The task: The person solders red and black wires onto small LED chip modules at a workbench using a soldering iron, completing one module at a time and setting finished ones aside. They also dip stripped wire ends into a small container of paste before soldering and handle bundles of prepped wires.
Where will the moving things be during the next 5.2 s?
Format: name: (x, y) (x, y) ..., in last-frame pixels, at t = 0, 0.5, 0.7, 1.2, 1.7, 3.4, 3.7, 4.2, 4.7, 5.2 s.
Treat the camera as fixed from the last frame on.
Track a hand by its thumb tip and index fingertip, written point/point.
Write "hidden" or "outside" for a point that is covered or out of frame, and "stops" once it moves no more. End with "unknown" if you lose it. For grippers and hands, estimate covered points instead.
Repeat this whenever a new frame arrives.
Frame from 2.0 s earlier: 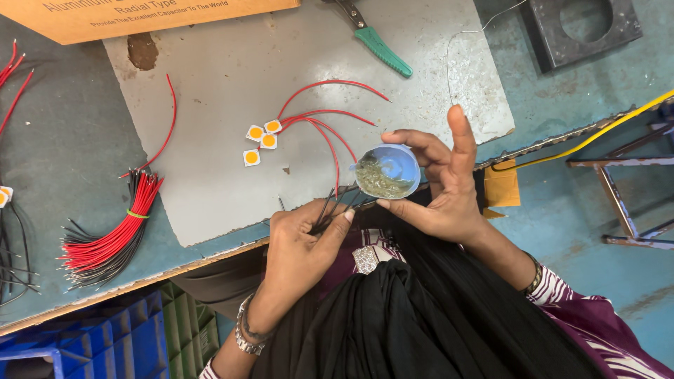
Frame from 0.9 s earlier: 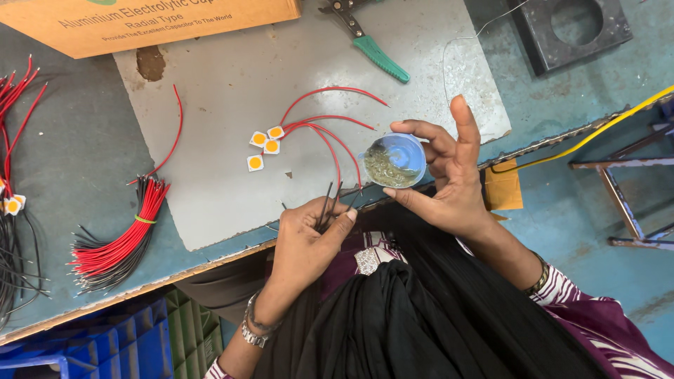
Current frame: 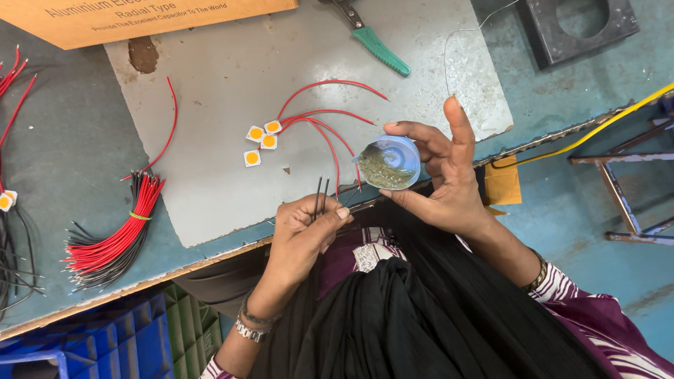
small blue paste cup: (389, 163) (386, 176) (385, 180) (399, 165) (445, 72) (433, 73) stops
yellow and blue soldering iron: hidden hidden hidden hidden hidden hidden (545, 87) (467, 78) (484, 86) (648, 92)
small bunch of black wires: (318, 208) (322, 219) (326, 226) (332, 230) (192, 177) (228, 187) (238, 178) (238, 177) (240, 179) (224, 193)
left hand: (341, 211)/(345, 219) (344, 216)/(337, 220) (349, 218)/(340, 219) (345, 223)/(337, 220) (199, 174)/(194, 179) (239, 177)/(231, 177) (240, 170)/(235, 167) (241, 173)/(244, 158) (244, 175)/(246, 161) (239, 183)/(236, 171)
right hand: (386, 192)/(453, 102) (383, 201)/(448, 113) (381, 206)/(447, 115) (390, 189)/(472, 103) (445, 87)/(512, 19) outside/(646, 143) (574, 105)/(541, 88) (489, 53)/(451, 70) (503, 61)/(475, 78) outside/(658, 79)

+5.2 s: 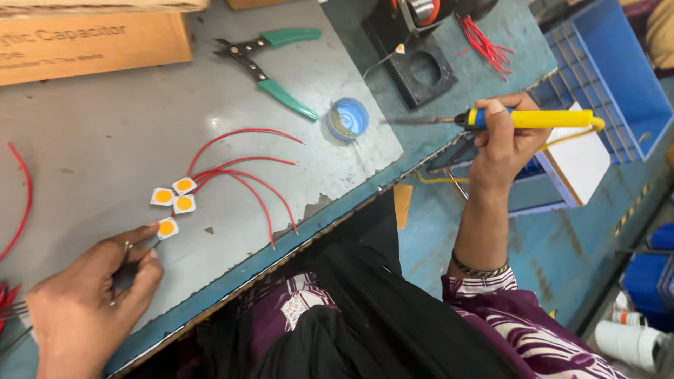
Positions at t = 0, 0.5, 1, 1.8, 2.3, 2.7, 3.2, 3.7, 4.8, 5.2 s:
yellow and blue soldering iron: (484, 119) (452, 133) (448, 130) (456, 134) (349, 173) (285, 187) (280, 185) (266, 191) (263, 205) (264, 201)
small bunch of black wires: (126, 268) (118, 273) (123, 270) (128, 268) (151, 245) (157, 243) stops
LED chip module with red wire: (166, 227) (162, 228) (166, 227) (167, 225) (176, 216) stops
left hand: (147, 251)/(140, 237) (146, 252)/(135, 258) (144, 252)/(137, 244) (146, 250)/(143, 233) (157, 239)/(157, 223) stops
right hand: (498, 104)/(487, 110) (445, 124)/(443, 124) (443, 122)/(442, 127) (449, 123)/(448, 128) (345, 171)/(351, 151) (262, 188)/(271, 179) (257, 189)/(265, 177) (245, 195)/(253, 183) (236, 210)/(242, 194) (238, 205)/(244, 189)

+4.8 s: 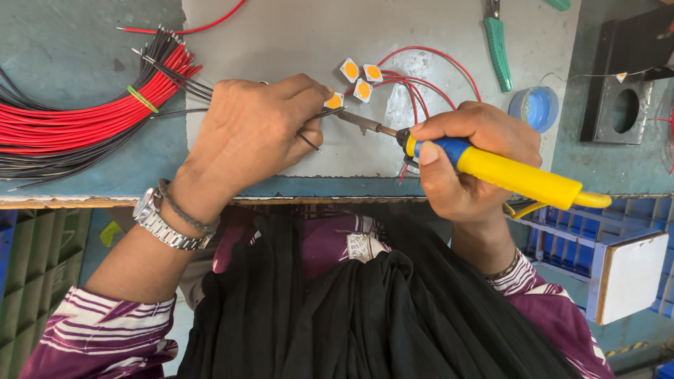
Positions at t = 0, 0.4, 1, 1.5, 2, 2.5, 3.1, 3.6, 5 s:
yellow and blue soldering iron: (448, 152) (456, 149) (508, 149) (506, 109) (394, 66) (396, 108) (392, 127) (397, 127) (467, 177)
small bunch of black wires: (307, 124) (307, 124) (305, 124) (300, 121) (277, 118) (271, 47) (303, 134) (317, 142) (323, 143)
LED chip module with red wire: (334, 101) (334, 101) (333, 101) (328, 108) (316, 93) (311, 49) (309, 55) stops
LED chip module with red wire: (363, 91) (363, 91) (363, 91) (363, 91) (356, 104) (354, 118) (348, 124) stops
LED chip module with red wire: (373, 73) (373, 73) (373, 73) (373, 73) hidden hidden hidden (364, 121) (370, 112)
LED chip module with red wire: (350, 69) (350, 69) (350, 69) (350, 69) (349, 82) (339, 26) stops
left hand: (309, 116)/(315, 104) (308, 115)/(316, 103) (308, 114)/(312, 106) (303, 118)/(308, 111) (291, 99)/(290, 92) (276, 59)/(278, 53) (322, 136)/(314, 127) (325, 137)/(332, 128) (323, 142)/(333, 123)
right hand: (424, 139)/(429, 127) (434, 136)/(438, 124) (500, 146)/(511, 126) (493, 143)/(512, 95) (355, 113)/(369, 69) (365, 137)/(377, 111) (369, 149)/(374, 134) (371, 148)/(379, 133) (452, 173)/(454, 153)

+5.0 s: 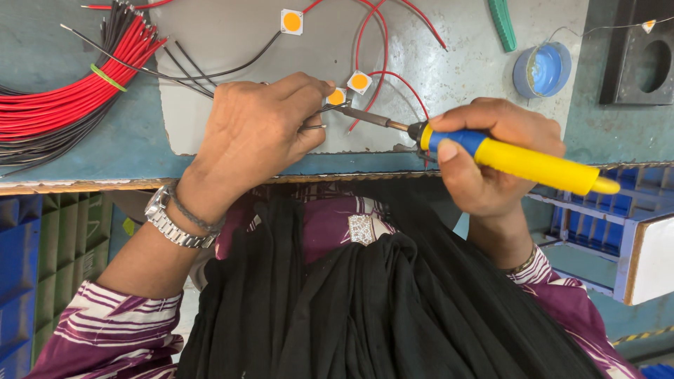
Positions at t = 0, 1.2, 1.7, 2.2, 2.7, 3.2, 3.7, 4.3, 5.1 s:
yellow and blue soldering iron: (460, 143) (470, 130) (487, 68) (397, 65) (377, 61) (378, 69) (375, 64) (523, 129) (461, 140)
small bunch of black wires: (312, 117) (313, 115) (311, 109) (306, 95) (258, 65) (277, 112) (303, 120) (307, 114) (308, 112)
LED chip module with red wire: (336, 97) (337, 95) (334, 94) (333, 85) (309, 36) stops
LED chip module with red wire: (359, 81) (359, 81) (359, 81) (348, 93) (337, 104) (333, 107) (330, 103) stops
left hand: (312, 115)/(321, 95) (313, 114)/(316, 103) (308, 109)/(317, 98) (303, 101)/(303, 96) (279, 55)/(274, 50) (300, 107)/(295, 102) (308, 118)/(311, 108) (304, 111)/(313, 103) (301, 110)/(314, 98)
right hand: (443, 139)/(447, 118) (457, 125)/(460, 108) (472, 99)/(485, 48) (359, 68)/(380, 46) (334, 113)/(358, 72) (340, 111)/(356, 78) (337, 106)/(353, 68) (522, 132)/(519, 102) (449, 139)/(452, 116)

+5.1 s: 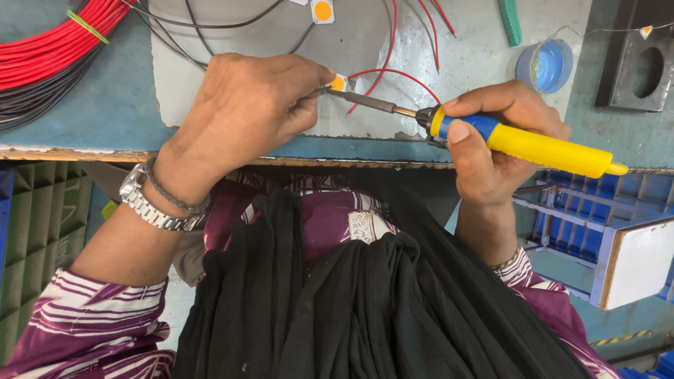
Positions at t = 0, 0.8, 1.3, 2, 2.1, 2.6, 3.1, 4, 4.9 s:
yellow and blue soldering iron: (469, 128) (469, 122) (473, 125) (471, 122) (481, 120) (532, 66) outside outside (373, 95)
small bunch of black wires: (312, 93) (312, 95) (317, 95) (316, 95) (315, 95) (316, 94) (310, 96) (283, 86) outside
LED chip module with red wire: (298, 1) (298, 1) (298, 1) (298, 1) (298, 1) (298, 1) (298, 1) (314, 9) (313, 10)
LED chip module with red wire: (322, 12) (322, 12) (322, 12) (322, 12) (322, 12) (322, 12) (322, 12) (330, 34) (324, 11)
LED chip module with red wire: (337, 83) (337, 84) (337, 85) (338, 85) (337, 84) (338, 86) (332, 87) (330, 71) (332, 34)
left hand: (304, 91)/(318, 78) (305, 92)/(322, 77) (307, 92)/(321, 81) (306, 93)/(318, 81) (305, 93)/(317, 84) (306, 97)/(320, 83) (305, 99)/(312, 87) (297, 85)/(290, 68) outside
right hand: (458, 125)/(460, 105) (455, 116)/(457, 98) (453, 116)/(458, 105) (453, 114)/(460, 98) (466, 115)/(469, 99) (528, 75)/(531, 37) outside (358, 3)/outside (357, 120)/(341, 119)

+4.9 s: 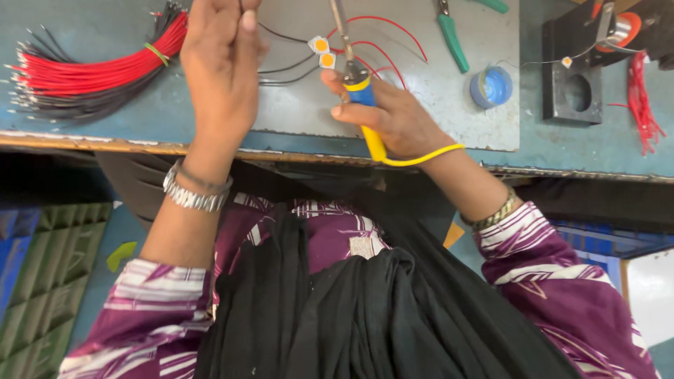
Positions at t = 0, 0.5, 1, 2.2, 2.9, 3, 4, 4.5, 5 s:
yellow and blue soldering iron: (361, 97) (373, 107) (426, 103) (441, 126) (440, 117) (452, 113) (444, 112) (481, 109) (614, 154)
small bunch of black wires: (238, 21) (295, 119) (325, 116) (328, 113) (329, 113) (328, 115) (328, 115) (327, 117) (295, 135)
LED chip module with red wire: hidden (335, 103) (335, 106) (337, 105) (336, 105) (336, 105) (336, 105) (336, 105) (315, 117)
left hand: (250, 14)/(255, 13) (308, 117)/(304, 110) (319, 125)/(313, 123) (321, 122)/(316, 115) (321, 122)/(318, 114) (320, 121)/(316, 115) (321, 122)/(314, 119) (317, 121)/(314, 119) (295, 128)/(290, 137)
right hand: (351, 122)/(338, 111) (356, 127)/(358, 111) (397, 119)/(407, 105) (424, 121)/(429, 113) (423, 108)/(426, 105) (430, 106)/(435, 104) (427, 107)/(429, 101) (475, 102)/(474, 99) (615, 147)/(611, 147)

